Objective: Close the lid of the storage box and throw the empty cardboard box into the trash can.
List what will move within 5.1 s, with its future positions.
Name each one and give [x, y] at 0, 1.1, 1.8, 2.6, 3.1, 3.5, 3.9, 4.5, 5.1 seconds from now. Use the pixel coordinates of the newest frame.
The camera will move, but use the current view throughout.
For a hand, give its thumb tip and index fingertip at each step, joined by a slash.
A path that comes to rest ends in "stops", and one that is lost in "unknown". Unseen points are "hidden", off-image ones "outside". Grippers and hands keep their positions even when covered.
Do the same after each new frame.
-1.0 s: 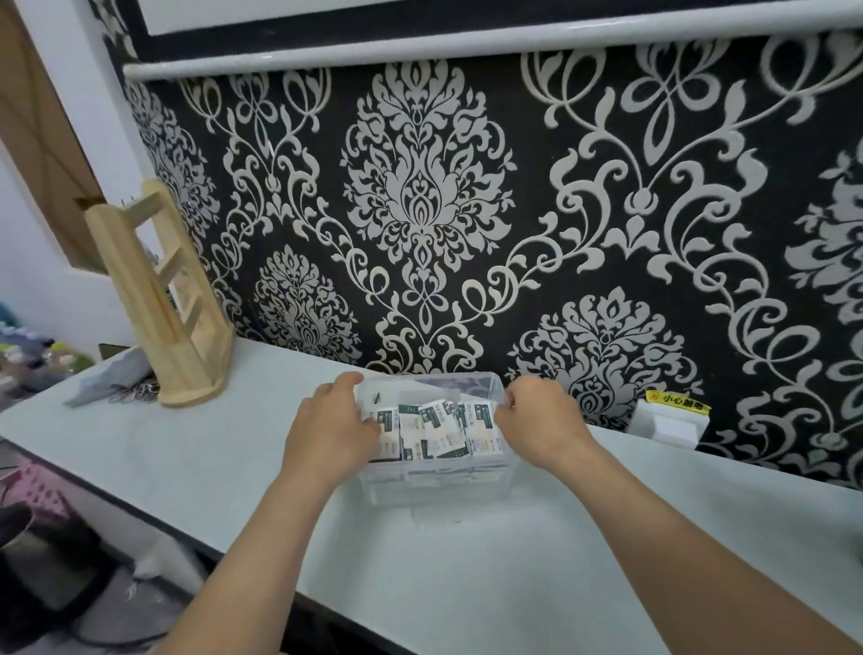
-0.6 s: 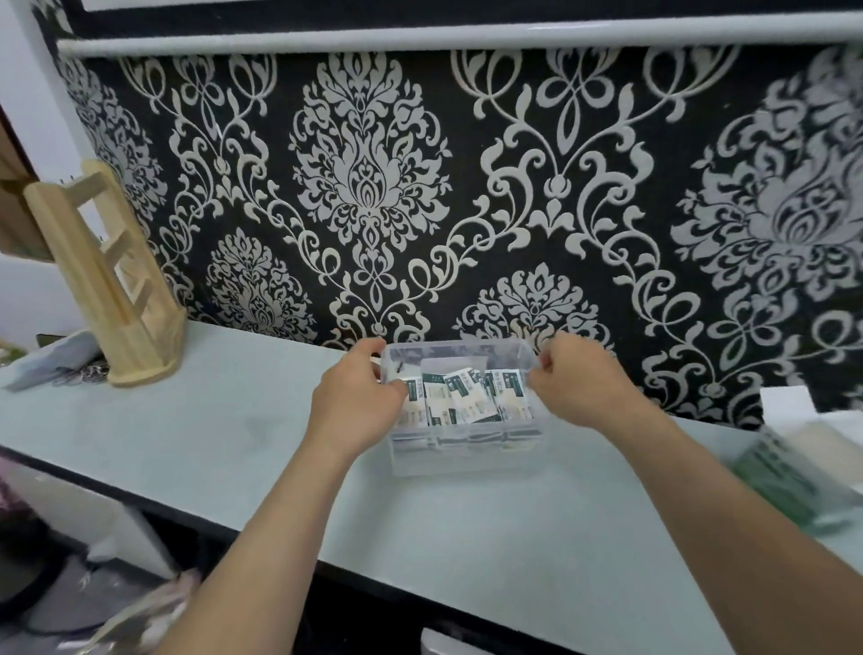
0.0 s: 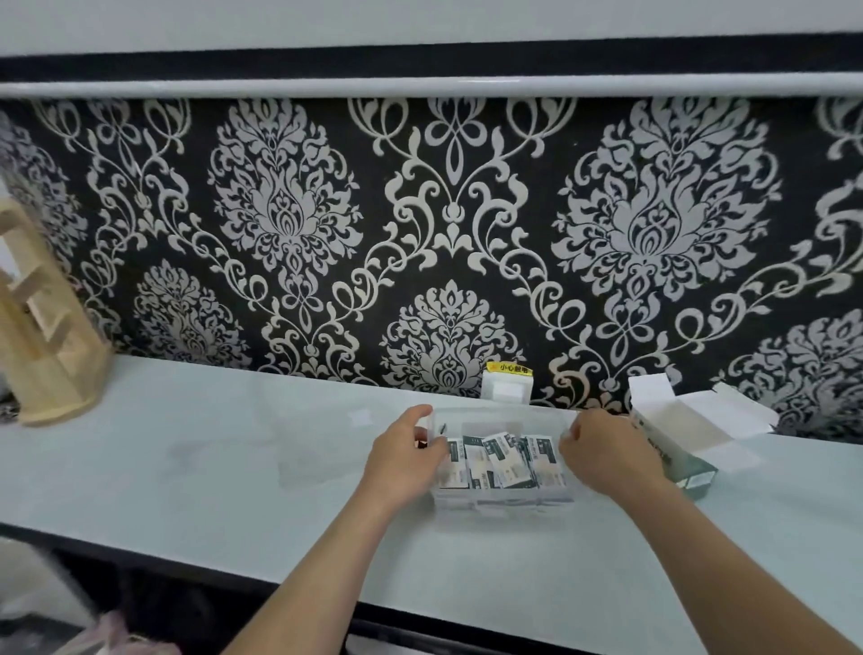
clear plastic lid with sticker: [328, 439] [308, 445] [492, 417] [501, 444] [503, 448] [503, 447] [496, 448] [482, 426] [482, 426]
green and white cardboard box: [685, 439] [685, 439] [685, 439] [685, 439] [685, 439] [685, 439] [685, 439] [692, 438] [534, 350]
left hand: [443, 433]/[432, 400] [276, 435]/[282, 430] [419, 403]/[432, 400] [450, 435]/[441, 429] [441, 446]/[444, 455] [446, 436]/[444, 451] [436, 429]/[433, 436] [538, 459]/[529, 424] [463, 369]/[448, 353]
right hand: [570, 434]/[580, 447] [340, 430]/[327, 416] [554, 405]/[555, 399] [560, 420]/[575, 444] [557, 436]/[563, 449] [569, 431]/[584, 439] [564, 431]/[552, 418] [641, 425]/[633, 389] [535, 398]/[500, 348]

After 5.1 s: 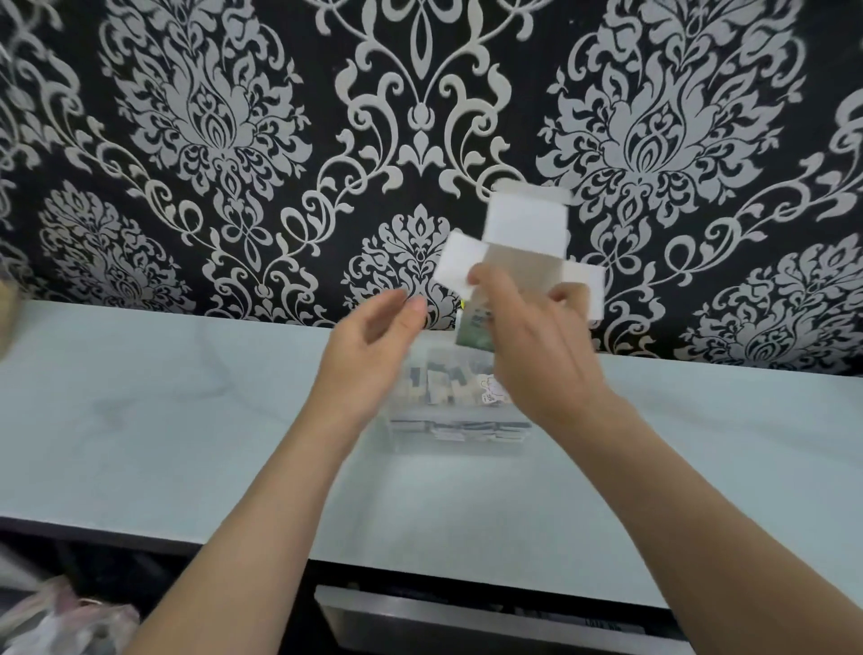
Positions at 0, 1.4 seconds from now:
green and white cardboard box: [515, 281] outside
left hand: [433, 301]/[416, 285] outside
right hand: [516, 335]/[477, 278] outside

